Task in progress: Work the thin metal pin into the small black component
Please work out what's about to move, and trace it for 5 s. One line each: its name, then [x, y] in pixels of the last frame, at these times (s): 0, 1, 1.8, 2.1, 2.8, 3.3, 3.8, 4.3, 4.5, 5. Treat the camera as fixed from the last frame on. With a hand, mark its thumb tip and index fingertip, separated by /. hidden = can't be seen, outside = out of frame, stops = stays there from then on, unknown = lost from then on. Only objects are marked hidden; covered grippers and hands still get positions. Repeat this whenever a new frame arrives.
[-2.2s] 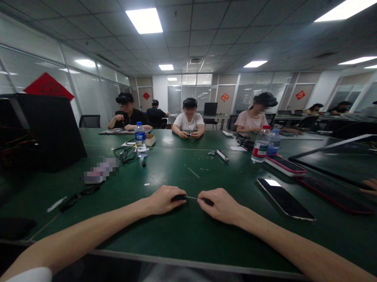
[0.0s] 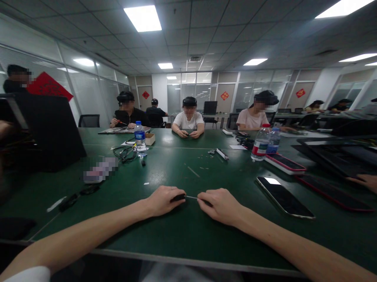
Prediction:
left hand: [184, 200]/[186, 196] [184, 200]/[186, 195] [189, 205]/[192, 201] [188, 200]/[190, 196] [187, 197]/[190, 190] [187, 194]/[183, 188] [186, 195]/[183, 188] [185, 197]/[184, 191] stops

